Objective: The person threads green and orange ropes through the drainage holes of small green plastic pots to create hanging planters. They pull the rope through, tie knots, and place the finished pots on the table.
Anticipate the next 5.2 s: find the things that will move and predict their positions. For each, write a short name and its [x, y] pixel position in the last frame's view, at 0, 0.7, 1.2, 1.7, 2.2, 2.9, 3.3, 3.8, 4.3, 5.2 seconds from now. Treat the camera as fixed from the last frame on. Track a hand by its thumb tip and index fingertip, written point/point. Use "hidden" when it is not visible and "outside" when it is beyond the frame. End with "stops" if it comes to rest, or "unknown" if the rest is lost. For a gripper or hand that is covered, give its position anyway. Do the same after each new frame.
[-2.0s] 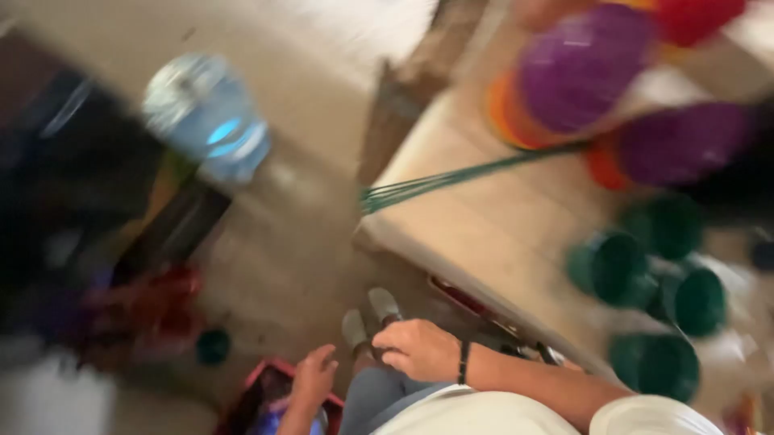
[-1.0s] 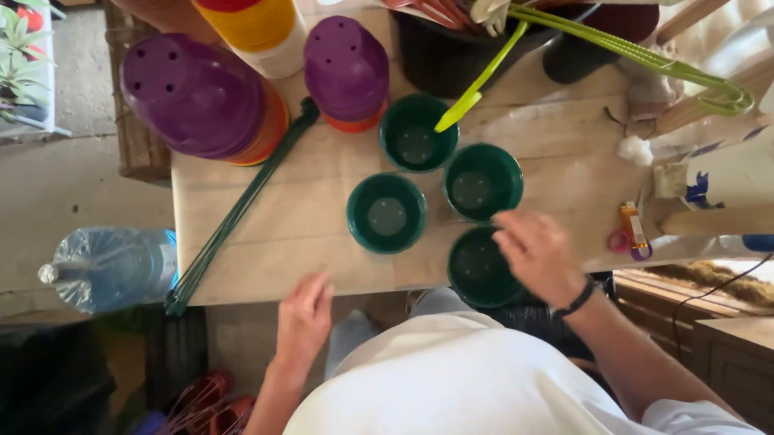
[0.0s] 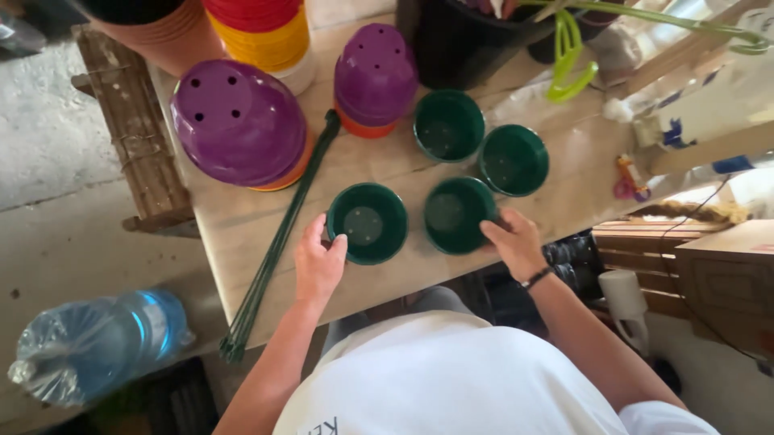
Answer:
small green plastic pot: [461, 215] [457, 196] stops
green three-strand pot hanger with hook: [284, 232] [284, 232] [284, 225] [395, 270] [422, 265] [365, 220] [381, 239] [515, 215] [596, 238] [503, 259]
bunch of green plastic pot hangers: [284, 232] [284, 232] [284, 226] [397, 272] [434, 264] [652, 180] [573, 164] stops
left hand: [341, 235]/[325, 215] [323, 222]/[309, 207] [279, 251]/[276, 239] [372, 310]/[364, 298] [395, 304]/[397, 291] [342, 265]/[349, 257] [369, 267]/[375, 258] [407, 252]/[410, 242] [447, 245]/[442, 228] [423, 259]/[426, 246]
right hand: [475, 225]/[481, 220] [508, 222]/[508, 206] [491, 251]/[482, 247] [441, 284]/[419, 252] [469, 277]/[449, 270] [668, 139]/[663, 155] [629, 116]/[637, 127] [502, 235]/[484, 226] [467, 259]/[462, 242] [442, 268]/[437, 258]

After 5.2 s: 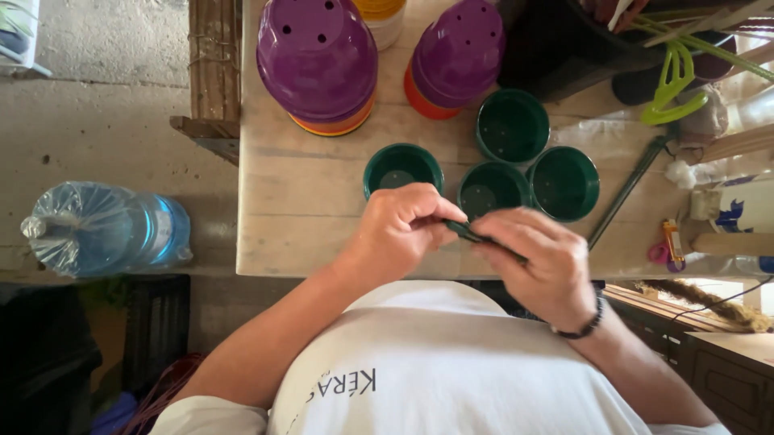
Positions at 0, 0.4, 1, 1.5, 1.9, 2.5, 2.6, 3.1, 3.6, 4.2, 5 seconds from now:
small green plastic pot: [403, 174] [403, 174] [403, 174] [418, 195] [382, 220] [366, 265] [379, 264] [352, 220] [255, 189] [299, 227] [238, 173]
green three-strand pot hanger with hook: [526, 261] [543, 265] [521, 290] [511, 251] [455, 233] [411, 231] [422, 224] [395, 200] [323, 267] [384, 386] [196, 318]
left hand: [454, 227]/[463, 214] [445, 239]/[448, 211] [372, 159]/[357, 143] [379, 172]/[404, 160] [343, 225]/[376, 211] [369, 246]/[390, 218] [377, 240]/[411, 217] [358, 201]/[384, 180] [258, 182]/[267, 170] [284, 225]/[321, 235] [216, 171]/[216, 183]
right hand: [470, 242]/[470, 228] [488, 238]/[493, 236] [505, 240]/[500, 225] [496, 225]/[505, 211] [446, 225]/[454, 208] [401, 237]/[408, 219] [410, 230]/[419, 211] [394, 204]/[402, 189] [308, 219]/[315, 204] [366, 307]/[363, 298] [219, 261]/[225, 244]

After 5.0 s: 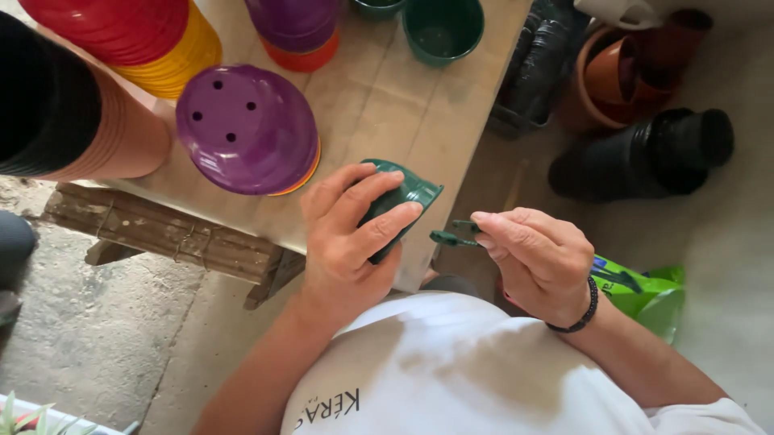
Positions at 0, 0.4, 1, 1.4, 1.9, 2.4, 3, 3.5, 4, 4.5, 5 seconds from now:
small green plastic pot: [394, 205] [415, 215] [553, 210] [574, 218] [586, 214] [568, 217] [562, 219] [561, 219] [568, 223] [535, 225] [475, 222]
green three-strand pot hanger with hook: [542, 259] [577, 275] [772, 302] outside [771, 319] [741, 311] [719, 310] [712, 312] [727, 319] [738, 326] [652, 158]
left hand: [391, 220]/[421, 209] [414, 228]/[446, 219] [539, 227]/[587, 215] [565, 228]/[612, 214] [598, 232]/[628, 223] [560, 238]/[607, 227] [562, 240]/[600, 227] [563, 237]/[596, 233] [567, 240]/[603, 239] [517, 222]/[565, 200] [450, 204]/[476, 166]
right hand: [489, 232]/[475, 223] [520, 238]/[506, 230] [714, 228]/[716, 221] [745, 243]/[750, 234] [674, 256]/[677, 243] [624, 248]/[627, 236] [613, 249]/[613, 232] [603, 250]/[608, 234] [605, 249]/[607, 234] [615, 237]/[605, 230] [531, 252]/[529, 228]

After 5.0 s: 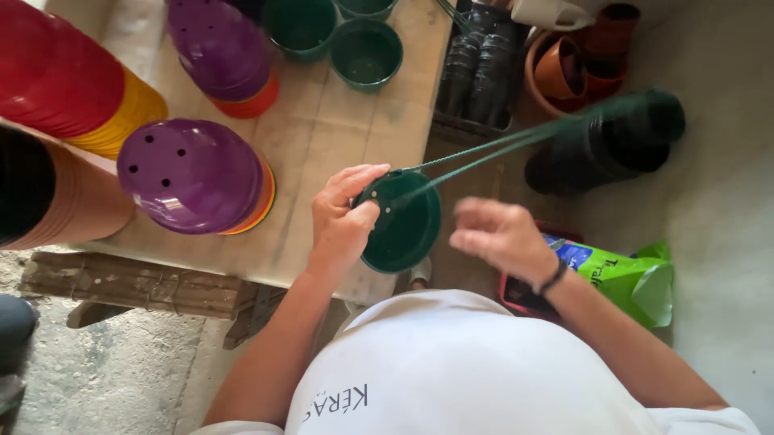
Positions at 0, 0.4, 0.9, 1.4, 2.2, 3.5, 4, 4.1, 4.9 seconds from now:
small green plastic pot: [397, 221] [389, 238] [368, 235] [353, 231] [355, 234] [341, 258] stops
green three-strand pot hanger with hook: [532, 135] [537, 143] [533, 150] [520, 88] [487, 96] [407, 102] [400, 54] [401, 55] [409, 93]
left hand: [371, 208]/[385, 170] [365, 228]/[374, 195] [343, 229]/[346, 197] [325, 227]/[326, 195] [323, 216]/[317, 192] [364, 239]/[370, 234] [341, 243]/[347, 240] [356, 256]/[359, 251] [309, 245]/[310, 251]
right hand: [461, 242]/[457, 219] [477, 155]/[469, 131] [452, 165]/[449, 170] [458, 195]/[450, 190] [402, 205]/[401, 200] [386, 228]/[382, 219] [404, 224]/[398, 220] [395, 227]/[391, 223] [385, 238]/[377, 234]

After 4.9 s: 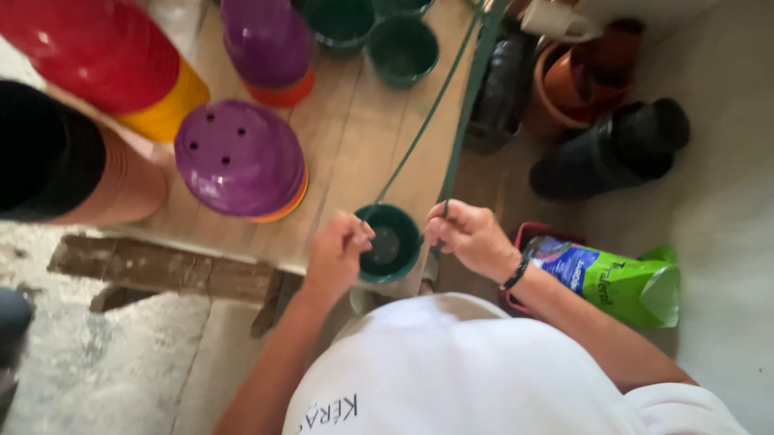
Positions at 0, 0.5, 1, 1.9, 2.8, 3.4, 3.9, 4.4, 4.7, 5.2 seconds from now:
small green plastic pot: [385, 243] [385, 243] [385, 243] [385, 243] [385, 243] [385, 243] [375, 264] stops
green three-strand pot hanger with hook: [466, 85] [421, 99] [374, 95] [348, 112] [442, 154] [382, 160] [489, 245] [454, 273] [442, 219] [443, 229]
left hand: [357, 231]/[359, 236] [355, 250]/[354, 243] [379, 260]/[377, 252] [385, 270]/[377, 268] [382, 285]/[379, 285] [376, 285]/[373, 284] [389, 288]/[385, 291] [389, 285]/[385, 284] [393, 288]/[389, 286] [396, 291]/[393, 290]
right hand: [433, 226]/[424, 222] [422, 249]/[418, 248] [402, 209]/[396, 209] [427, 230]/[425, 226] [414, 219]/[409, 216] [406, 219]/[402, 214] [389, 223]/[385, 222] [382, 228]/[381, 231] [381, 231]/[382, 241] [389, 227]/[387, 224]

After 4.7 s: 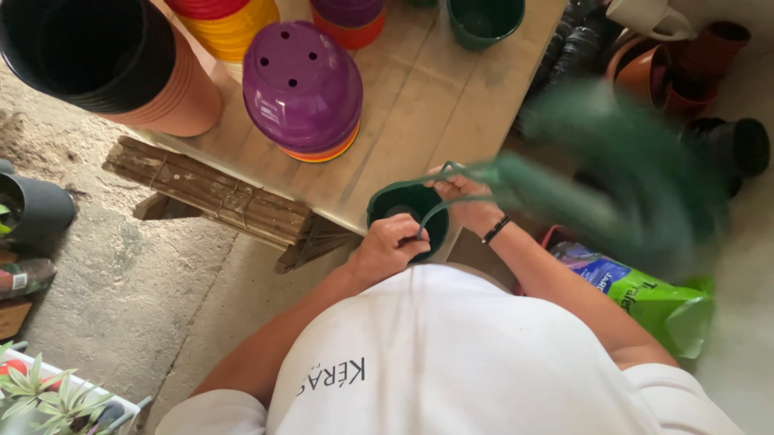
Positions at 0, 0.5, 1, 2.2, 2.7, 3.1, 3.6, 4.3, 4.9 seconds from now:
green three-strand pot hanger with hook: [496, 181] [490, 196] [475, 220] [477, 156] [452, 154] [505, 122] [577, 185] [564, 161] [565, 172]
left hand: [428, 243]/[425, 239] [431, 246]/[429, 244] [430, 246]/[429, 244] [336, 190]/[347, 189] [405, 202]/[419, 196] [408, 199]/[411, 190] [390, 194]/[423, 180] [396, 190]/[413, 176] [397, 194]/[415, 180]
right hand: [431, 181]/[430, 191] [431, 187]/[430, 182] [428, 191]/[428, 188] [429, 199]/[421, 200] [430, 197]/[425, 202] [433, 196]/[440, 200] [418, 183]/[426, 176] [417, 174]/[422, 169] [412, 176]/[417, 175]

